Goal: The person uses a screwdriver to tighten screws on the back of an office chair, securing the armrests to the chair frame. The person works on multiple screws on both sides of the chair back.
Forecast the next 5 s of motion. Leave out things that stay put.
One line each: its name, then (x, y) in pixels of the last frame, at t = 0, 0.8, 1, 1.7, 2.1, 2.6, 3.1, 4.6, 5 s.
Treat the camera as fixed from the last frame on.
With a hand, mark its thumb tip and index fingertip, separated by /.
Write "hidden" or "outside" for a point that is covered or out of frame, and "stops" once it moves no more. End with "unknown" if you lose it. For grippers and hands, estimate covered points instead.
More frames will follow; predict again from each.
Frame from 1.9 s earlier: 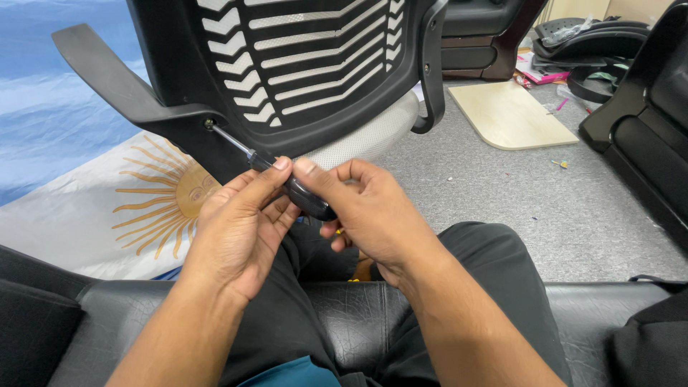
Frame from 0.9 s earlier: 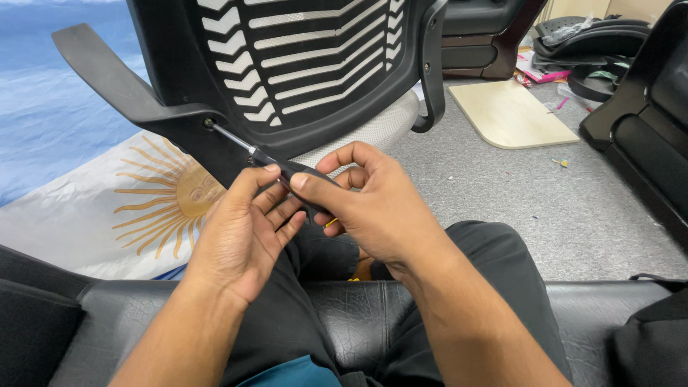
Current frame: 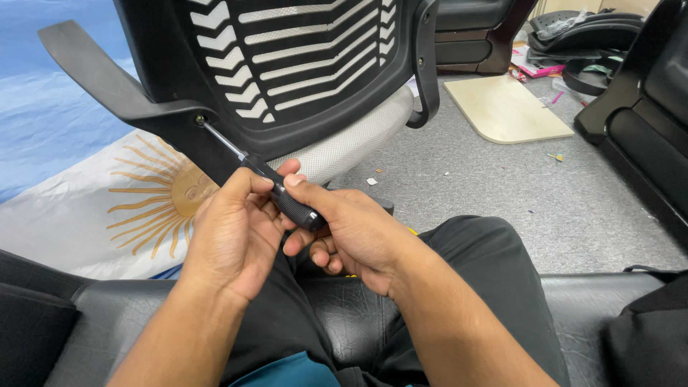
left hand: (268, 171)/(289, 165) (267, 162)/(270, 167) (263, 170)/(271, 169) (279, 168)/(278, 175) (264, 161)/(279, 175) (271, 172)/(277, 167) (253, 163)/(266, 174) (276, 156)/(278, 164) (270, 165)/(282, 176)
right hand: (296, 173)/(289, 226) (282, 187)/(314, 183) (309, 148)/(308, 213) (332, 139)/(288, 221) (289, 182)/(303, 183) (315, 150)/(306, 223) (282, 184)/(293, 230) (306, 164)/(292, 223) (310, 173)/(310, 186)

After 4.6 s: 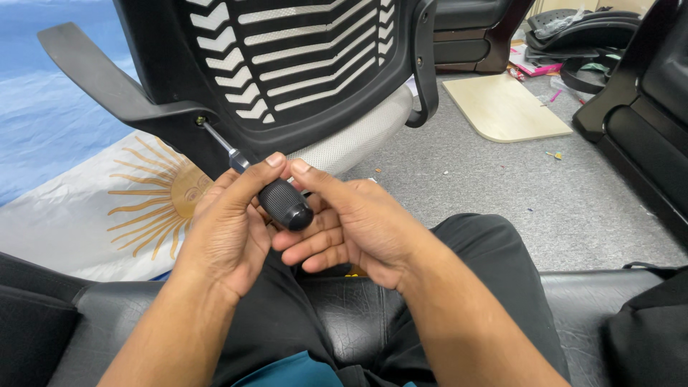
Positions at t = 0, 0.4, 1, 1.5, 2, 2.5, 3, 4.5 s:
black-handled screwdriver: (261, 181) (269, 171) (273, 170) (267, 176) stops
left hand: (273, 155)/(275, 163) (266, 164)/(279, 174) (272, 166)/(272, 175) (262, 180)/(272, 176) (265, 164)/(278, 175) (282, 170)/(286, 183) (276, 175)/(275, 174) (271, 182)/(272, 170)
right hand: (303, 162)/(290, 221) (307, 171)/(308, 184) (283, 208)/(301, 173) (326, 164)/(300, 216) (294, 194)/(309, 191) (281, 229)/(308, 188) (275, 205)/(325, 197) (322, 170)/(304, 221)

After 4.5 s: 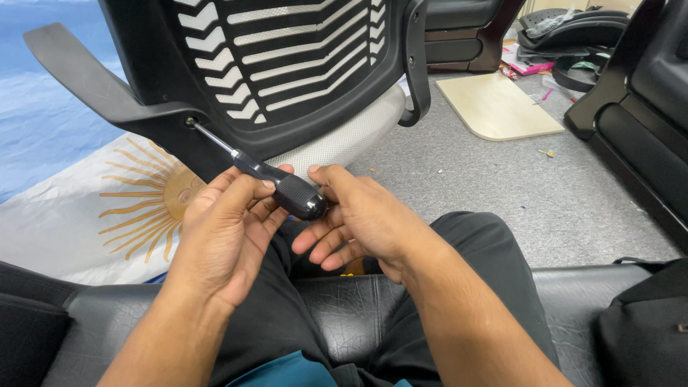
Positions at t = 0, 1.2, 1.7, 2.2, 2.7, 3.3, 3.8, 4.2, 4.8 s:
left hand: (265, 181)/(267, 170) (261, 175)/(277, 177) (263, 170)/(255, 173) (253, 166)/(267, 174) (252, 170)/(255, 167) (254, 172)/(254, 169) (244, 165)/(258, 167) (256, 171)/(257, 170) (258, 159)/(259, 173)
right hand: (316, 169)/(299, 220) (294, 201)/(303, 213) (290, 190)/(305, 216) (285, 209)/(300, 202) (301, 182)/(292, 215) (279, 214)/(299, 189) (292, 195)/(299, 200) (278, 203)/(300, 198) (278, 218)/(301, 191)

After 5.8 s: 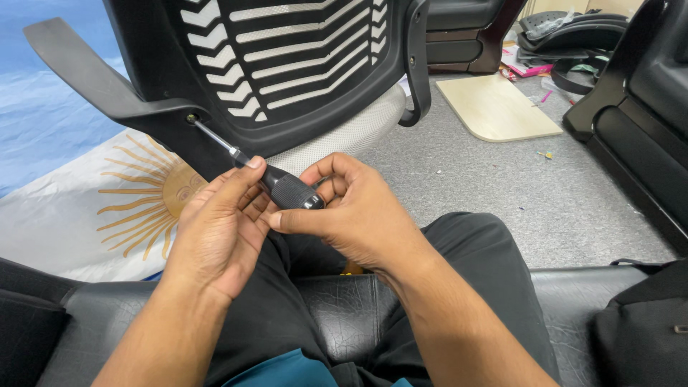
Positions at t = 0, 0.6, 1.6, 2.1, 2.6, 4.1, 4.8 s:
left hand: (254, 159)/(257, 167) (245, 174)/(258, 167) (262, 166)/(263, 169) (252, 172)/(254, 159) (256, 164)/(257, 163) (255, 159)/(261, 166) (246, 170)/(260, 155)
right hand: (273, 216)/(296, 189) (280, 204)/(297, 216) (277, 218)/(296, 202) (292, 187)/(296, 214) (276, 221)/(299, 194) (276, 217)/(292, 191) (285, 196)/(290, 212)

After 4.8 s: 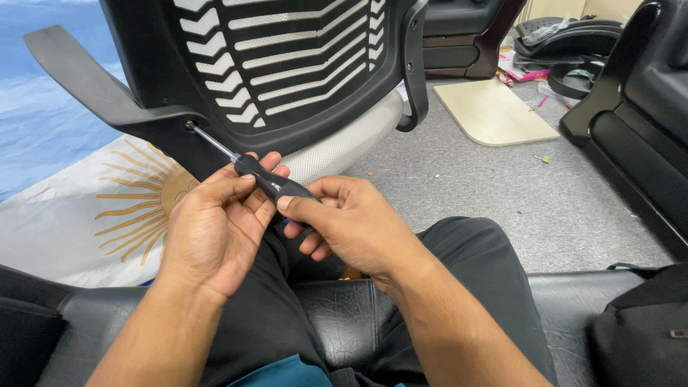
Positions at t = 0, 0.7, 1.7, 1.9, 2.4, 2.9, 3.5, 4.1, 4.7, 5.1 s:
left hand: (245, 175)/(259, 160) (248, 172)/(258, 158) (246, 168)/(255, 152) (245, 159)/(252, 162) (246, 173)/(250, 156) (255, 160)/(256, 165) (245, 164)/(253, 165) (249, 173)/(254, 163) (253, 166)/(250, 160) (251, 173)/(252, 160)
right hand: (283, 200)/(288, 216) (304, 181)/(285, 212) (292, 183)/(283, 215) (280, 213)/(289, 192) (306, 183)/(290, 216) (273, 225)/(282, 177) (286, 207)/(295, 211) (289, 194)/(285, 225) (266, 226)/(289, 199) (294, 197)/(288, 225)

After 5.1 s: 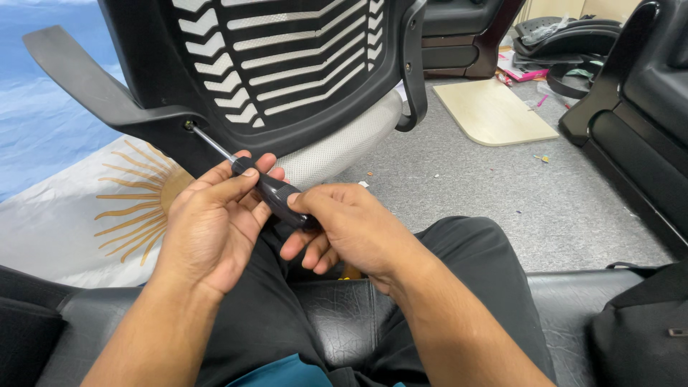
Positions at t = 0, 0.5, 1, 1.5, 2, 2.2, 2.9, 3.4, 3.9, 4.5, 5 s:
black-handled screwdriver: (259, 181) (265, 177) (261, 178) (260, 178) (262, 179) (272, 186) (296, 201) (302, 189) (333, 169) (299, 202) (294, 200)
left hand: (249, 172)/(251, 159) (257, 164)/(257, 166) (251, 178)/(256, 164) (250, 177)/(250, 157) (250, 176)/(253, 161) (261, 182)/(266, 168) (290, 198)/(296, 198) (269, 202)/(261, 194) (275, 197)/(267, 184) (250, 190)/(240, 175) (240, 190)/(235, 184)
right hand: (293, 196)/(287, 224) (284, 232)/(294, 185) (291, 188)/(291, 196) (291, 192)/(292, 195) (290, 191)/(291, 195) (305, 199)/(292, 208) (326, 207)/(319, 230) (335, 199)/(329, 220) (362, 184)/(341, 214) (333, 207)/(324, 224) (320, 213)/(314, 224)

